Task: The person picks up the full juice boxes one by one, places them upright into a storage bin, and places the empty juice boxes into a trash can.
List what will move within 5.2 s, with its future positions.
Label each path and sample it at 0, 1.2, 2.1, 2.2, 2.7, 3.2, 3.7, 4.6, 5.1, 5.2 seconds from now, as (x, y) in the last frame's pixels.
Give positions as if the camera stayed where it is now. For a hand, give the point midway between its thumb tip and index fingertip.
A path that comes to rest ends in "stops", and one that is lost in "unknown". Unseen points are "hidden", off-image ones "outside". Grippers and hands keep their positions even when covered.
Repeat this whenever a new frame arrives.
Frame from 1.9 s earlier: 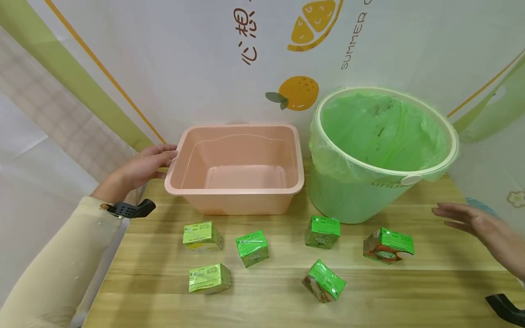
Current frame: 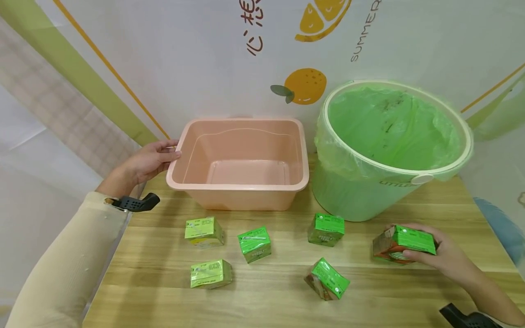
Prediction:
red juice box with green top: (404, 245) (322, 177) (230, 113) (226, 113) (218, 118) (213, 138) (223, 155) (227, 159) (232, 160) (232, 160)
right hand: (400, 240) (309, 166) (213, 97) (207, 98) (205, 107) (202, 130) (211, 148) (225, 158) (206, 137) (201, 135)

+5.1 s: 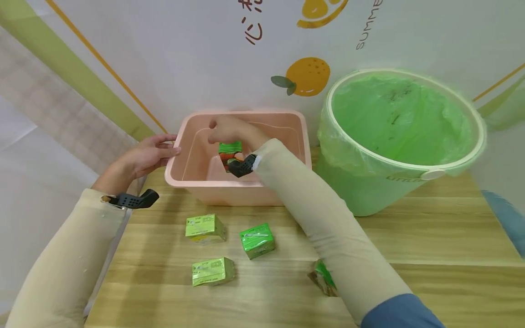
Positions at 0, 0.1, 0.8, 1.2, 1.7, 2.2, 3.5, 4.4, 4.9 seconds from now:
green juice box: (335, 224) (335, 224) (335, 224) (335, 224) (335, 224) (335, 224) (332, 223) (341, 219) (344, 206)
right hand: (204, 132) (199, 130) (198, 156) (234, 188) (299, 209) (337, 214) (320, 221) (325, 214) (322, 196)

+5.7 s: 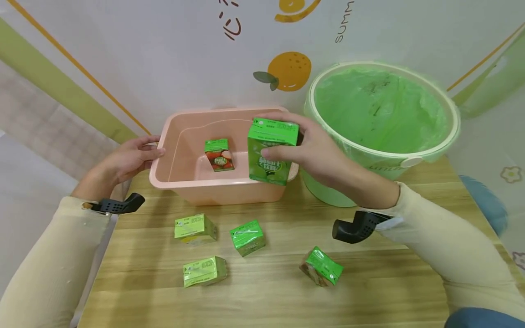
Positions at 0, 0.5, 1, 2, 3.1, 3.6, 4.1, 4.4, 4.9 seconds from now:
green juice box: (272, 151) (237, 116) (217, 98) (237, 123) (245, 151) stops
right hand: (255, 136) (221, 96) (201, 78) (224, 115) (240, 143) (238, 145) (235, 149) (228, 140) (205, 121)

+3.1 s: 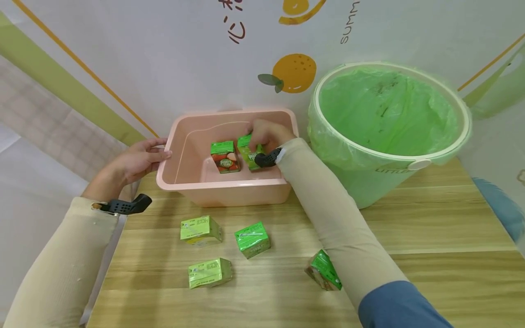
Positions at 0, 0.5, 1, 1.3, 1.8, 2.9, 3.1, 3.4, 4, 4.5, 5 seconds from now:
red juice box with green top: (323, 272) (323, 272) (323, 272) (323, 272) (323, 272) (323, 272) (323, 272) (323, 272) (323, 272) (329, 264) (327, 261)
right hand: (246, 145) (244, 147) (240, 151) (233, 142) (210, 123) (280, 229) (302, 247) (321, 262) (323, 272) (320, 263) (316, 262)

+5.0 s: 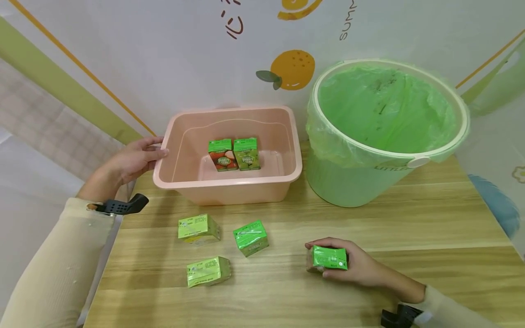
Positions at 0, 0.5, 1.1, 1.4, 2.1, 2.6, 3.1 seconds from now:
red juice box with green top: (326, 260) (325, 252) (326, 218) (317, 203) (272, 149) (230, 118) hidden
right hand: (315, 260) (312, 250) (312, 218) (302, 198) (255, 141) (213, 110) unknown

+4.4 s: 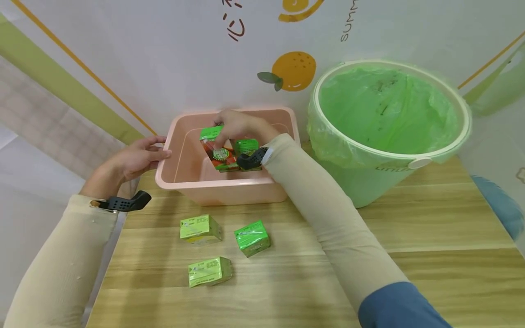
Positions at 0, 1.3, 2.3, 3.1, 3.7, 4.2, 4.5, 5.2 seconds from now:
red juice box with green top: (218, 149) (224, 168) (223, 172) stops
right hand: (209, 143) (220, 169) (214, 170) (178, 149) (215, 177) (255, 178) (292, 176) (411, 105)

